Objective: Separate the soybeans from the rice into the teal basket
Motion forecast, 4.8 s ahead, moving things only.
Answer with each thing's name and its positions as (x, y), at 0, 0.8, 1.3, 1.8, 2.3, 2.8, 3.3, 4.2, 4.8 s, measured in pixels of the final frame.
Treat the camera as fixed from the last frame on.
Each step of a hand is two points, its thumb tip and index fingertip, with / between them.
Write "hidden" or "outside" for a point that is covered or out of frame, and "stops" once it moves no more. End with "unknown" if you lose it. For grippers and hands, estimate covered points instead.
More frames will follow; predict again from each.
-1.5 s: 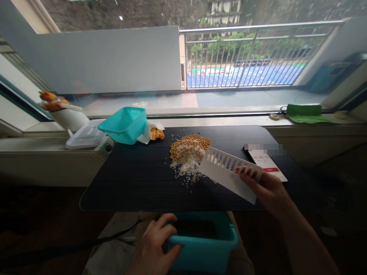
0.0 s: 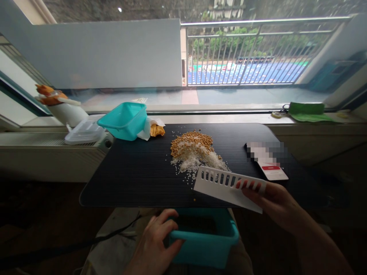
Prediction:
white slotted plastic scraper: (229, 188) (229, 163) (226, 160) (226, 165) (223, 169) (222, 176) (210, 191) (266, 178) (216, 168)
right hand: (242, 189)/(234, 187) (238, 163)/(234, 162) (235, 162)/(230, 160) (236, 165)/(232, 163) (234, 168)/(230, 167) (234, 175)/(229, 176) (225, 193)/(216, 192) (272, 186)/(268, 180) (222, 181)/(216, 170)

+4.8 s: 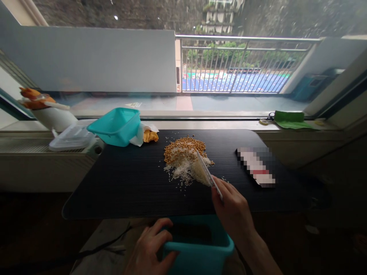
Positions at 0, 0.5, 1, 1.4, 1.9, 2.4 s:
white slotted plastic scraper: (208, 174) (235, 163) (241, 178) (261, 193) (268, 213) (251, 198)
teal plastic basket: (196, 244) (202, 245) (212, 245) (227, 248) (230, 252) (217, 250)
left hand: (168, 248)/(171, 249) (174, 250)/(178, 250) (184, 247)/(189, 247) (196, 247)/(201, 250) (195, 254)/(201, 258) (184, 257)/(189, 258)
right hand: (214, 187)/(209, 176) (243, 174)/(238, 166) (254, 185)/(246, 179) (277, 202)/(269, 198) (287, 215)/(275, 212) (268, 204)/(259, 199)

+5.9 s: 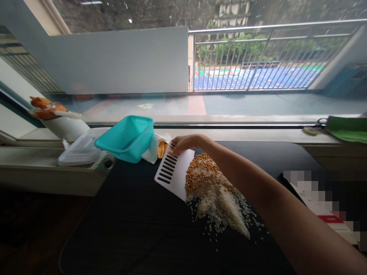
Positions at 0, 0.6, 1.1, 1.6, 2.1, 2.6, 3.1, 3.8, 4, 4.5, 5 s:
white slotted plastic scraper: (175, 170) (195, 164) (240, 214) (228, 233) (233, 261) (256, 262) (259, 231) (246, 228) (245, 234) outside (261, 230)
right hand: (179, 154)/(173, 154) (206, 149)/(202, 146) (265, 228)/(253, 221) (252, 243)/(239, 232) (259, 273)/(246, 261) outside/(272, 270) (280, 251)/(267, 230) (265, 246)/(252, 226) (267, 250)/(252, 230) outside (283, 247)/(266, 226)

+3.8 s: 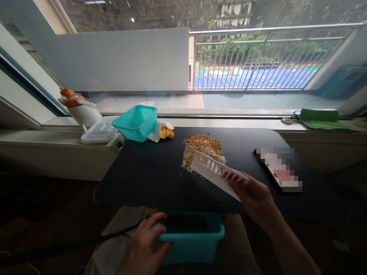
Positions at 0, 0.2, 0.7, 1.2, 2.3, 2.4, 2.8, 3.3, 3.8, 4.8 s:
white slotted plastic scraper: (219, 173) (218, 177) (206, 194) (228, 173) (221, 180) (221, 180) (214, 186) (216, 170) (211, 169) (205, 189)
teal plastic basket: (189, 236) (189, 237) (188, 235) (192, 237) (191, 237) (191, 236) (192, 236) (191, 236) (189, 235) (167, 233)
left hand: (165, 238)/(166, 239) (164, 237)/(165, 239) (162, 237)/(163, 239) (166, 239)/(167, 240) (165, 238)/(166, 239) (165, 238)/(167, 239) (165, 238)/(166, 241) (164, 239)/(166, 241) (164, 237)/(165, 239) (145, 234)/(144, 238)
right hand: (229, 180)/(224, 173) (229, 181)/(223, 176) (221, 199)/(213, 197) (238, 178)/(233, 172) (234, 186)/(227, 180) (234, 186)/(227, 182) (229, 192)/(221, 188) (226, 176)/(220, 171) (222, 173)/(215, 171) (220, 194)/(212, 190)

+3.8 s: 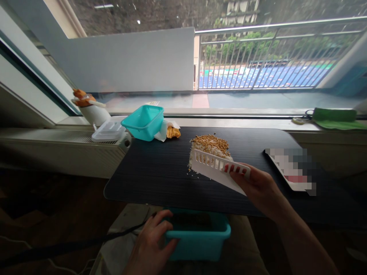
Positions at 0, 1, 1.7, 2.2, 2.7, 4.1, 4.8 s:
white slotted plastic scraper: (219, 169) (212, 189) (230, 169) (217, 168) (230, 172) (239, 206) (234, 172)
teal plastic basket: (196, 234) (174, 231) (200, 239) stops
left hand: (171, 235)/(172, 236) (153, 231)/(151, 234) (175, 238)/(177, 239) (174, 238)/(177, 239) (175, 236)/(177, 236) stops
right hand: (230, 172)/(223, 171) (228, 194)/(220, 189) (242, 174)/(235, 170) (231, 173)/(223, 169) (245, 179)/(237, 173) (258, 209)/(246, 204) (245, 177)/(237, 172)

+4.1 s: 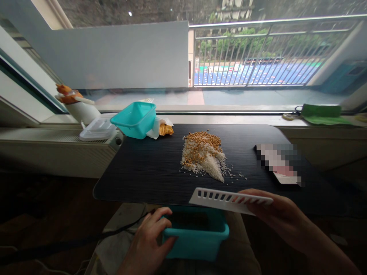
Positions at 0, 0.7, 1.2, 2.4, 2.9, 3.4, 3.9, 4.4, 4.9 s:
white slotted plastic scraper: (228, 201) (225, 168) (225, 171) (226, 172) (222, 175) (199, 186) (198, 190) (225, 171) (224, 170)
teal plastic basket: (194, 232) (193, 232) (193, 232) (192, 231) (191, 230) (185, 229) (184, 230) (191, 229) (190, 230)
left hand: (169, 232)/(171, 235) (167, 232)/(169, 234) (167, 231)/(169, 233) (168, 231)/(169, 233) (167, 230)/(168, 232) (160, 230)/(161, 233) (156, 235)/(162, 235) (165, 233)/(169, 232) (166, 230)/(167, 231)
right hand: (246, 203)/(236, 199) (235, 172)/(228, 168) (236, 175)/(228, 170) (237, 177)/(231, 171) (235, 179)/(229, 173) (213, 188)/(206, 186) (207, 195)/(203, 188) (234, 177)/(231, 170) (234, 174)/(229, 169)

